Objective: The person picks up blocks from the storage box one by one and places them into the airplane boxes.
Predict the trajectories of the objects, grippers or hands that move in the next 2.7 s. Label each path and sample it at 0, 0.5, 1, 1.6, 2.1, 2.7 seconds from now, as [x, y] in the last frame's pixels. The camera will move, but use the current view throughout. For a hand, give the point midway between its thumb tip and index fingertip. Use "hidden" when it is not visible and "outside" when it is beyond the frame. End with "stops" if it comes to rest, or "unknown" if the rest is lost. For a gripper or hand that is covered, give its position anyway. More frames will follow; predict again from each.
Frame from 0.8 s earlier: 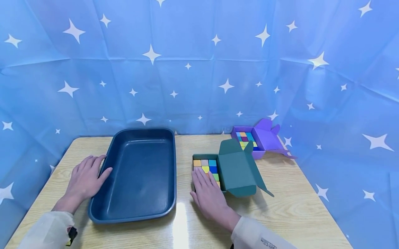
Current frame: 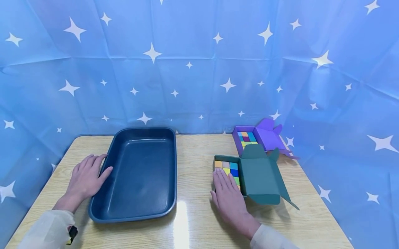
green cardboard box with colored blocks: [246, 176] [255, 172] [261, 169] [269, 168] [274, 167] [276, 168]
right hand: [217, 183] [227, 177] [236, 178] [248, 178] [254, 179] [256, 179]

